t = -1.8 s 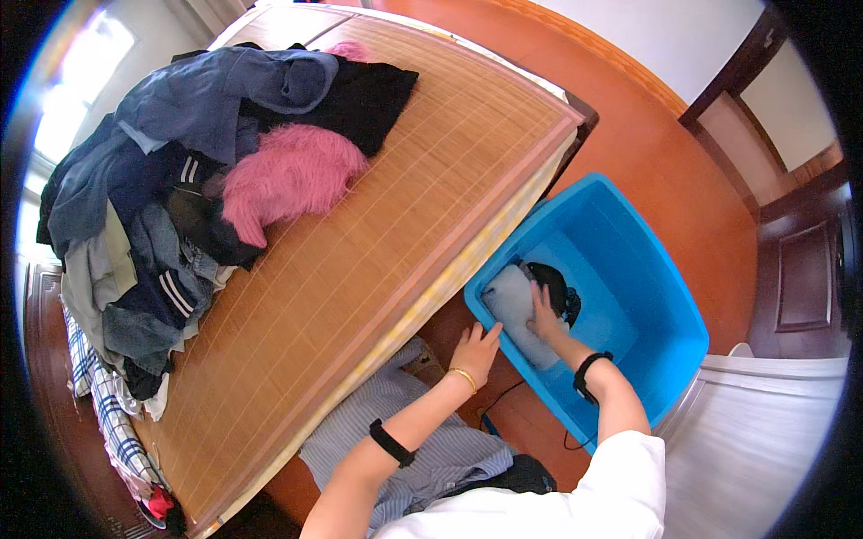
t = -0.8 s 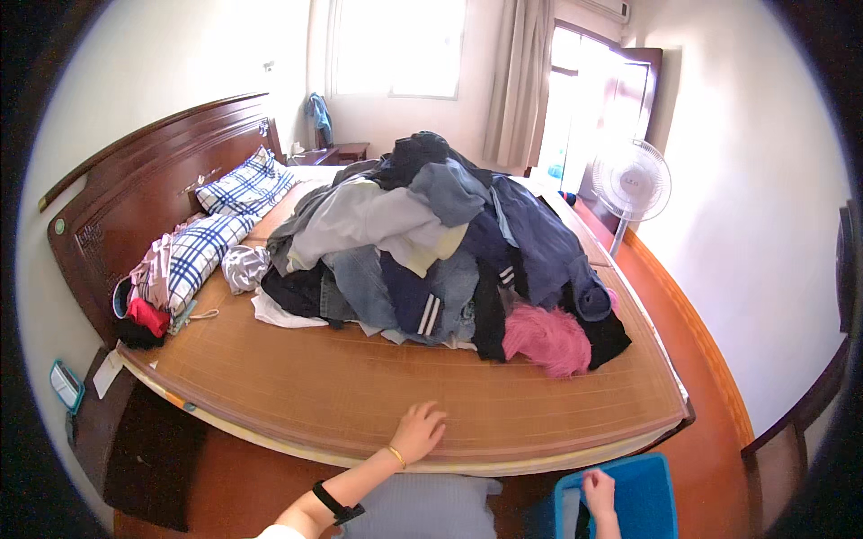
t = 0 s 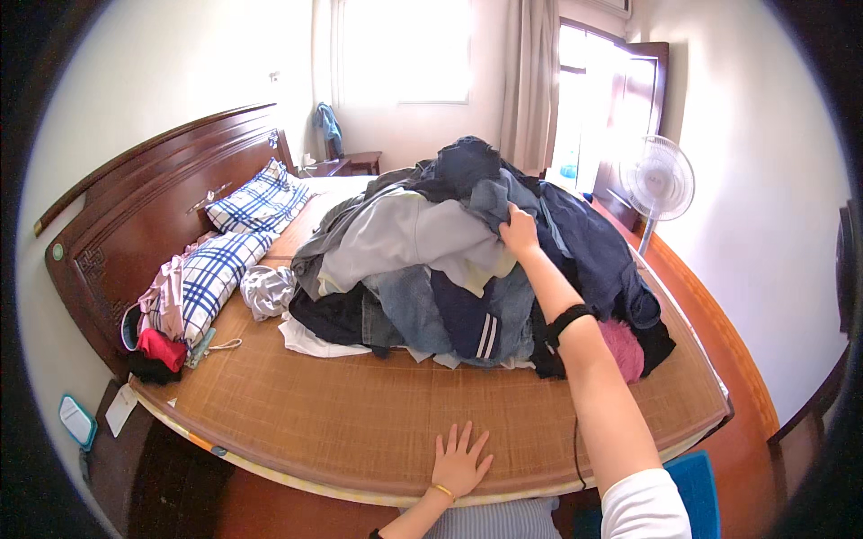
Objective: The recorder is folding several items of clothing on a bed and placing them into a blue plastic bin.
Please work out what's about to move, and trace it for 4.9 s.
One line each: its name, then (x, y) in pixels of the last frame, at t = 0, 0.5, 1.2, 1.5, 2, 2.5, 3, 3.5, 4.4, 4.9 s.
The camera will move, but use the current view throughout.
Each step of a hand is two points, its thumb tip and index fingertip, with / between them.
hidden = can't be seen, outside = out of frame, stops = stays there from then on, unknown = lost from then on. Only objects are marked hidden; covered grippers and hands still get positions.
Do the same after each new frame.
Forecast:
black leggings: (462, 164) (450, 176) (447, 185) (440, 218) (506, 378) (521, 420) (523, 469) (531, 469) (505, 459) (505, 461)
blue denim garment: (495, 202) (529, 245) stops
left hand: (490, 456)/(485, 430) (484, 458)/(478, 431) (481, 450)/(476, 426) (482, 454)/(477, 432) (467, 422)/(459, 413) (504, 476)/(489, 463) (483, 480)/(467, 465) (480, 459)/(477, 458) (427, 444)/(422, 441) (375, 438)/(378, 441)
right hand: (497, 219)/(503, 198) (487, 166)/(476, 165) (480, 203)/(471, 208) (459, 238)/(456, 250) (525, 473)/(531, 488) (544, 441)/(544, 430) (560, 421)/(571, 398) (537, 498)/(539, 473) (518, 516)/(522, 508) (571, 444)/(577, 437)

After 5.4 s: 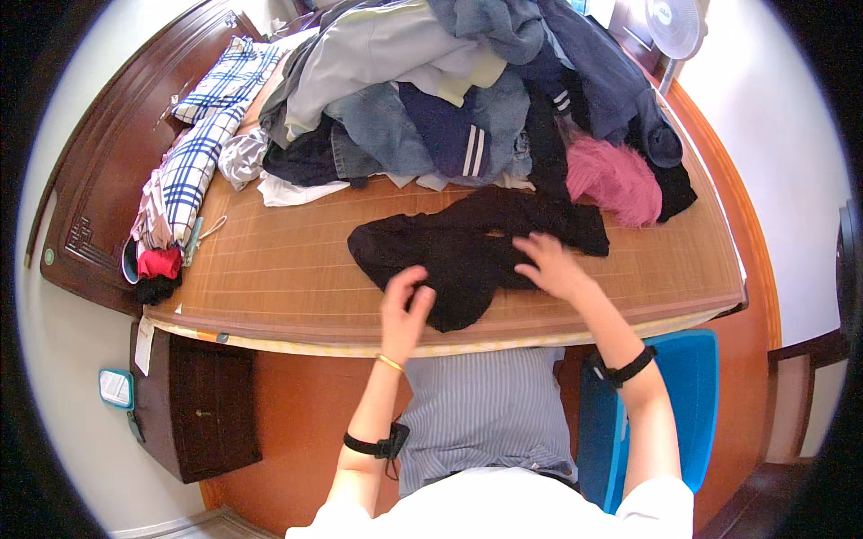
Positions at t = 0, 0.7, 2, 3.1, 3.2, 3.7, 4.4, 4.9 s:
black leggings: (465, 252) (500, 285) (493, 313) (521, 304) stops
left hand: (428, 296)/(411, 267) (397, 297)/(400, 294) (443, 279)/(440, 270) (500, 227)/(491, 218) (504, 229)/(499, 223) (469, 228)/(467, 228) (481, 250)/(481, 244) (508, 241)/(513, 236)
right hand: (517, 261)/(517, 230) (611, 270)/(605, 257) (544, 302)/(547, 289) (430, 388)/(439, 373) (419, 379)/(430, 362) (434, 385)/(441, 370) (420, 323)/(411, 324) (445, 378)/(443, 373)

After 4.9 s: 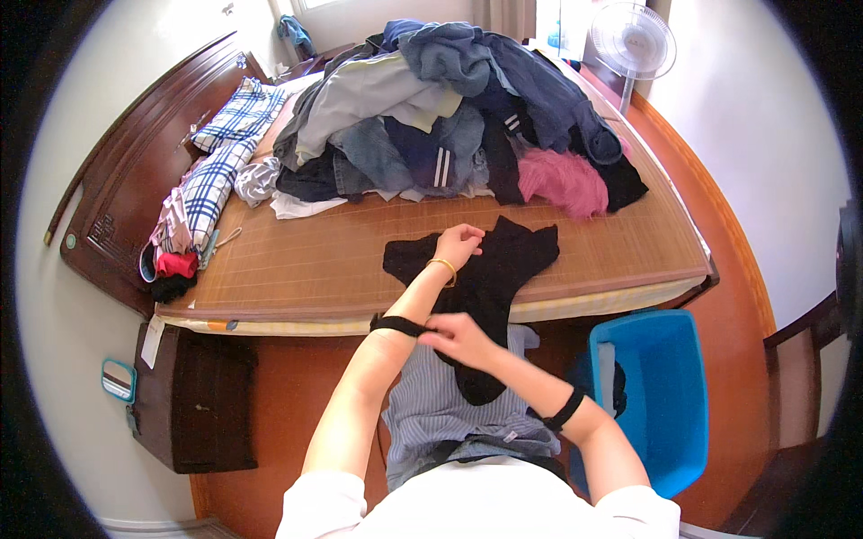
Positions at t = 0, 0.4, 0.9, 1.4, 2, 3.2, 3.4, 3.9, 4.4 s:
left hand: (477, 236)/(481, 233) (493, 266)/(495, 263) (489, 261)/(488, 255) (544, 324)/(539, 316) (539, 331)/(521, 339) (526, 357)/(527, 343) (471, 314)/(473, 305) (444, 285)/(446, 263) (482, 210)/(488, 205)
right hand: (421, 331)/(421, 331) (401, 306)/(392, 273) (477, 237)/(471, 235) (487, 240)/(486, 239) (478, 261)/(478, 254) (456, 239)/(451, 232) (498, 249)/(492, 241) (556, 273)/(559, 261) (426, 365)/(424, 333)

